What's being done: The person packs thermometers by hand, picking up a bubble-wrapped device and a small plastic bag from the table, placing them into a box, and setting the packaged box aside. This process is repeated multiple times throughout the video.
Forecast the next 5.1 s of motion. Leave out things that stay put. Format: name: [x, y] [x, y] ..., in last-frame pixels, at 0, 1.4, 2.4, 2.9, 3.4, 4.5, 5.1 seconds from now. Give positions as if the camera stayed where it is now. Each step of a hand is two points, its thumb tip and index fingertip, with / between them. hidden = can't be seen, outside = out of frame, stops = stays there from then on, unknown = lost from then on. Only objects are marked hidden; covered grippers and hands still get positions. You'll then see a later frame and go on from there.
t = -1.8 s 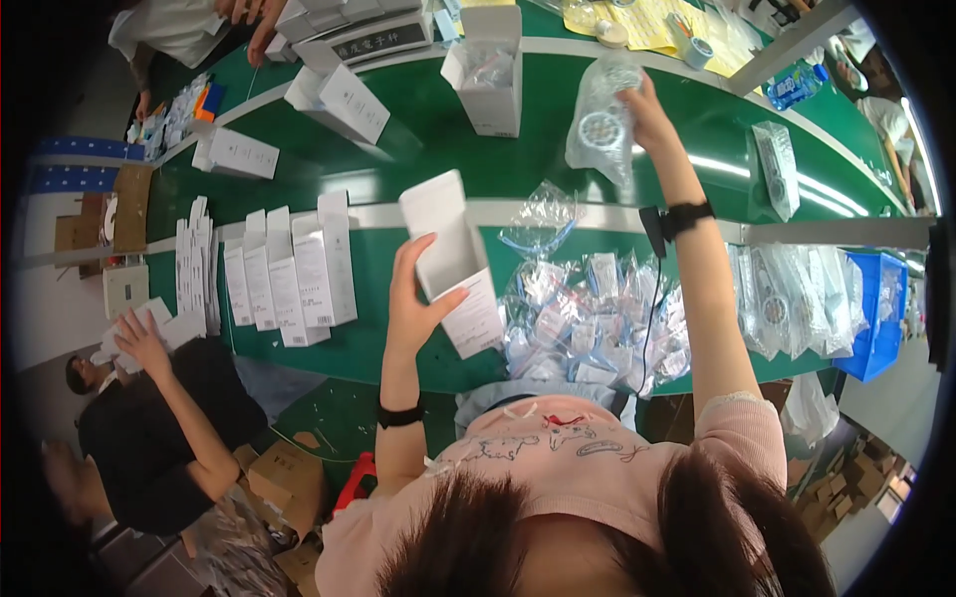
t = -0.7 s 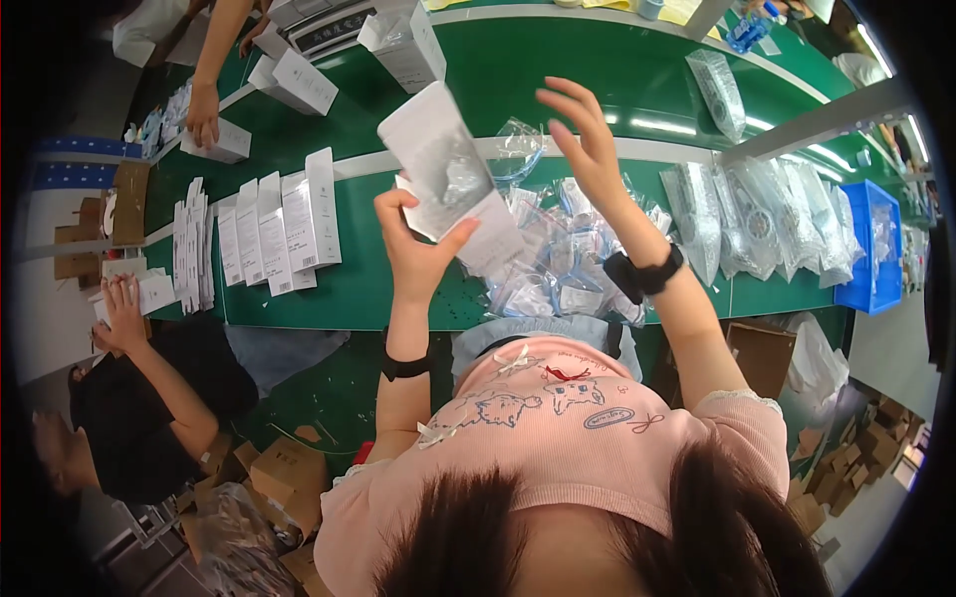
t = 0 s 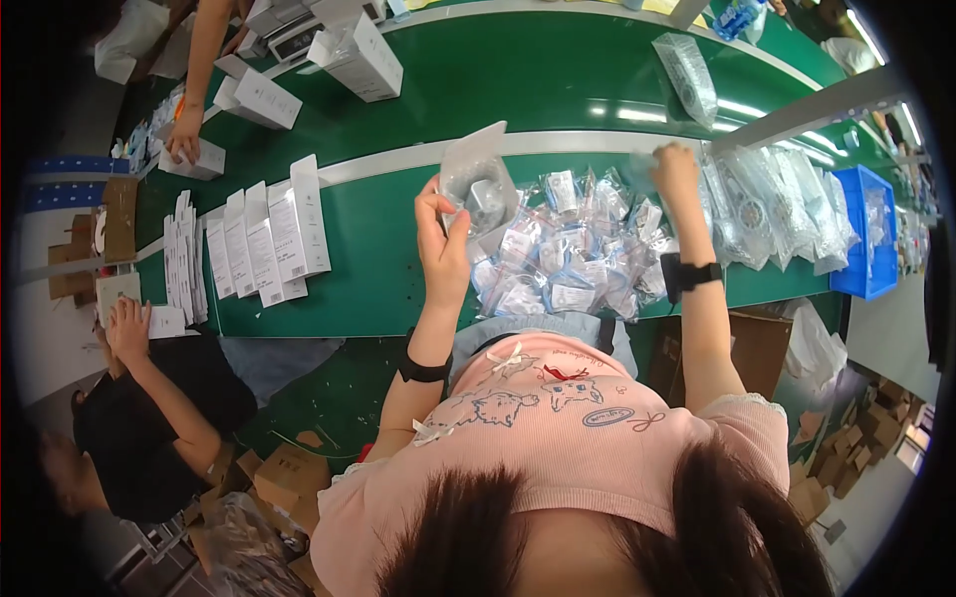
white product box: [481, 194] [523, 203] [504, 88] [337, 55] stops
white product box: [311, 216] [311, 216] [396, 194] [423, 234] [464, 178] [508, 194] [519, 189]
bubble-wrapped device: [482, 197] [529, 209] hidden hidden hidden hidden hidden
bubble-wrapped device: [686, 78] [686, 78] [686, 78] [686, 78] [580, 59] [525, 200] [529, 204]
small plastic accessory bag: [642, 169] [601, 183] [521, 73] [465, 15] [465, 15] hidden hidden
left hand: [465, 209]/[450, 209] [517, 227]/[499, 194] [419, 226]/[387, 194] [421, 210]/[389, 186] [470, 196]/[429, 138] [538, 233]/[481, 210] [517, 214]/[501, 202]
right hand: [650, 165]/[653, 147] [620, 167]/[634, 151] [504, 120]/[564, 31] [535, 37]/outside [583, 39]/[592, 14] [622, 160]/[630, 129] [589, 188]/[586, 173]

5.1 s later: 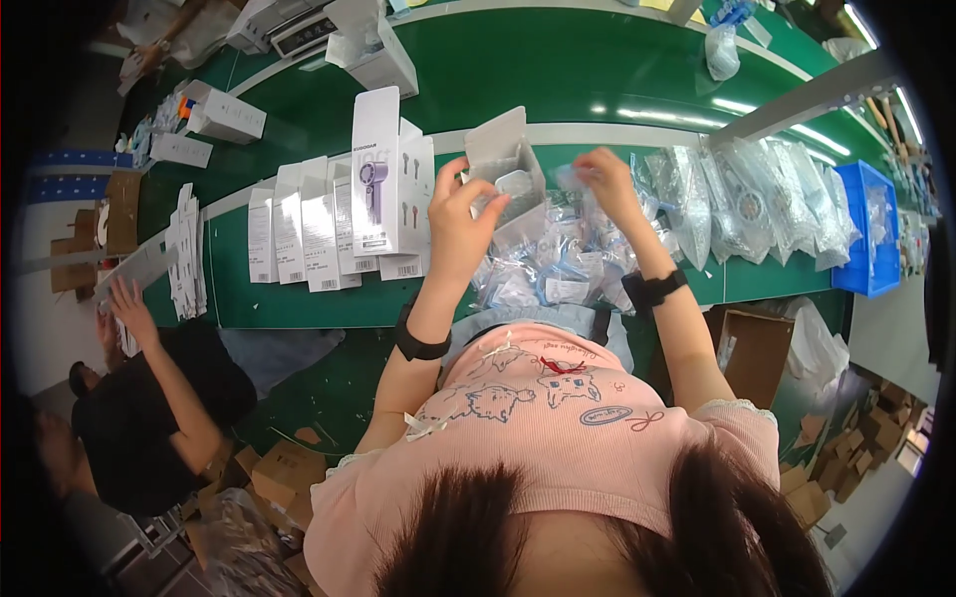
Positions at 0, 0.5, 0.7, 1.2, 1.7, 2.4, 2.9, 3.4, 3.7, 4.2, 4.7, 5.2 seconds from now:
white product box: [508, 179] [501, 162] [494, 163] [512, 120] [461, 27] stops
white product box: [384, 176] [384, 176] [384, 176] [372, 161] [489, 143] [524, 111] [490, 132] [520, 171] [528, 216] [489, 166] [486, 176] [470, 170]
bubble-wrapped device: [721, 52] [721, 52] [721, 52] [721, 52] [721, 52] [670, 30] [625, 67] [611, 74] [562, 96] [495, 181] [493, 196] hidden
small plastic accessory bag: [571, 176] [496, 186] [485, 188] [516, 88] outside outside outside hidden hidden hidden hidden hidden
small plastic accessory bag: hidden hidden hidden hidden hidden hidden hidden hidden hidden hidden [596, 189] [484, 178]
left hand: [505, 202]/[489, 190] [483, 178]/[477, 183] [476, 179]/[472, 188] [394, 197]/[351, 163] [453, 152]/[467, 135] [510, 124]/[474, 93] [495, 161]/[462, 117] [531, 200]/[493, 154] [545, 216]/[488, 181] [513, 217]/[458, 196] [491, 211]/[475, 186] [458, 183]/[454, 187]
right hand: [580, 179]/[577, 165] [523, 226]/[510, 215] [520, 236]/[496, 206] [521, 151]/[532, 83] [535, 53]/[583, 15] [641, 41]/[649, 30] [614, 66]/[617, 37] [639, 42]/[633, 29] [565, 89]/[585, 62] [601, 167]/[602, 143] [600, 191]/[609, 184] [504, 223]/[493, 194]

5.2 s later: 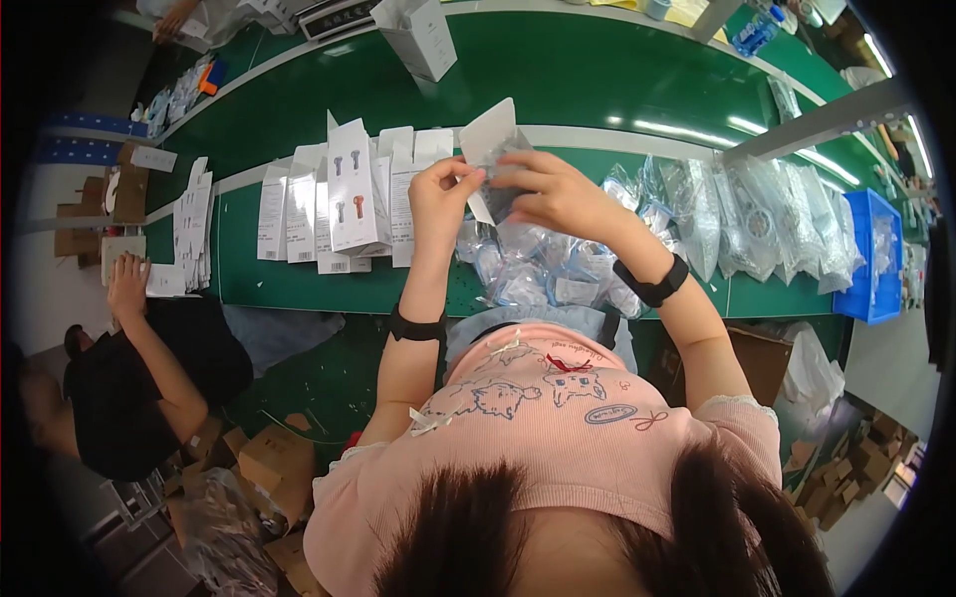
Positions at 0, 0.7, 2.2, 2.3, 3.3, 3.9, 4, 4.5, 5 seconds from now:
white product box: [496, 161] [585, 19] [497, 34] stops
white product box: [409, 206] [432, 207] [521, 194] [520, 193] [526, 220] [540, 211] [540, 213] [477, 135] [466, 160]
bubble-wrapped device: [696, 213] [696, 213] [653, 110] [649, 111] [570, 147] [589, 165] [592, 165] [485, 144] [469, 159]
small plastic accessory bag: [508, 172] [584, 21] hidden hidden hidden hidden hidden hidden hidden
left hand: [480, 175]/[476, 178] [447, 212]/[413, 178] [538, 207]/[501, 158] [537, 207]/[500, 158] [552, 229]/[496, 188] [567, 231]/[523, 182] [573, 228]/[525, 182] [515, 180]/[454, 159] [476, 182]/[457, 167]
right hand: [522, 217]/[515, 187] [562, 37]/[612, 9] [721, 104]/[731, 68] [723, 99]/[728, 64] [601, 92]/[597, 89] [585, 137]/[595, 98] [593, 126]/[610, 90] [603, 162]/[609, 136] [609, 177]/[614, 157]

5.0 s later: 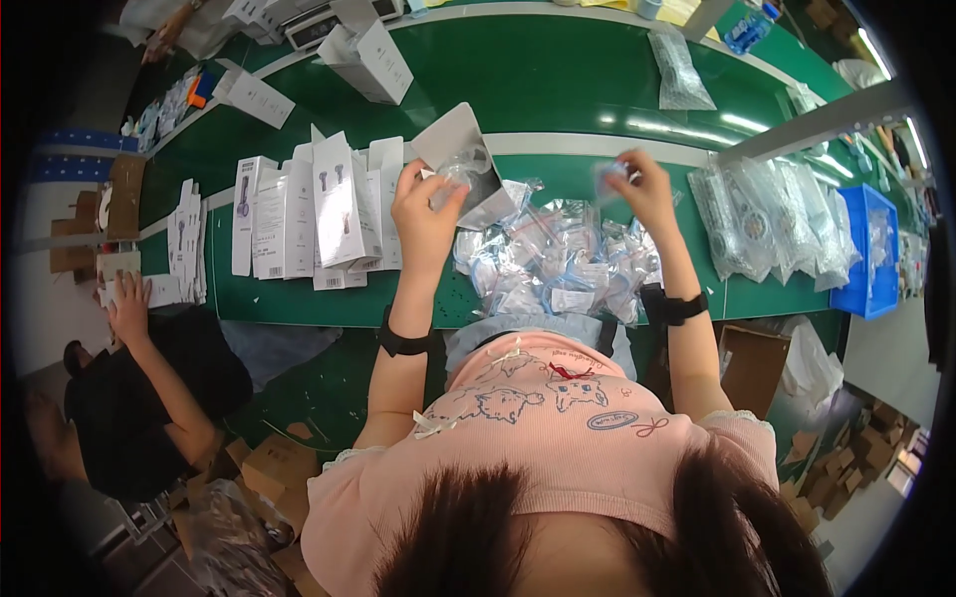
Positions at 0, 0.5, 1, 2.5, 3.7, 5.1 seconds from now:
white product box: [460, 172] [456, 161] [448, 169] [375, 41] stops
white product box: [339, 201] [339, 201] [337, 182] [473, 152] [537, 241] [423, 167]
bubble-wrapped device: [680, 67] [680, 67] [680, 67] [608, 58] [621, 140] hidden
small plastic accessory bag: [609, 179] [459, 176] [454, 179] [503, 13] hidden hidden
left hand: [470, 194]/[451, 179] [448, 178]/[441, 180] [371, 210]/[333, 179] [473, 182]/[429, 130] [556, 251]/[503, 195] [407, 184]/[396, 184]
right hand: [605, 183]/[610, 163] [486, 212]/[472, 195] [484, 210]/[476, 176] [620, 61]/[633, 33] [687, 90]/[674, 69] [482, 138]/[475, 129]

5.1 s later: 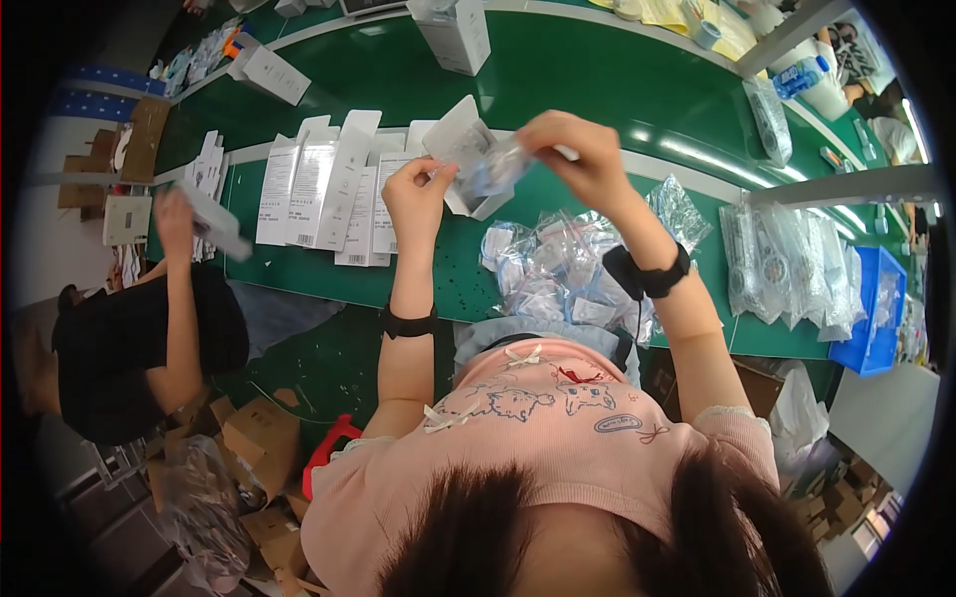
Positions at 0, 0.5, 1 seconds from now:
white product box: [471, 157] [454, 160] [576, 67]
white product box: [391, 201] [391, 201] [441, 154]
small plastic accessory bag: [497, 167] [470, 173] [577, 77]
left hand: [451, 171]/[440, 169] [421, 176]/[408, 165] [461, 217]/[425, 165]
right hand: [542, 141]/[539, 131] [489, 205]/[468, 159] [570, 112]/[603, 56]

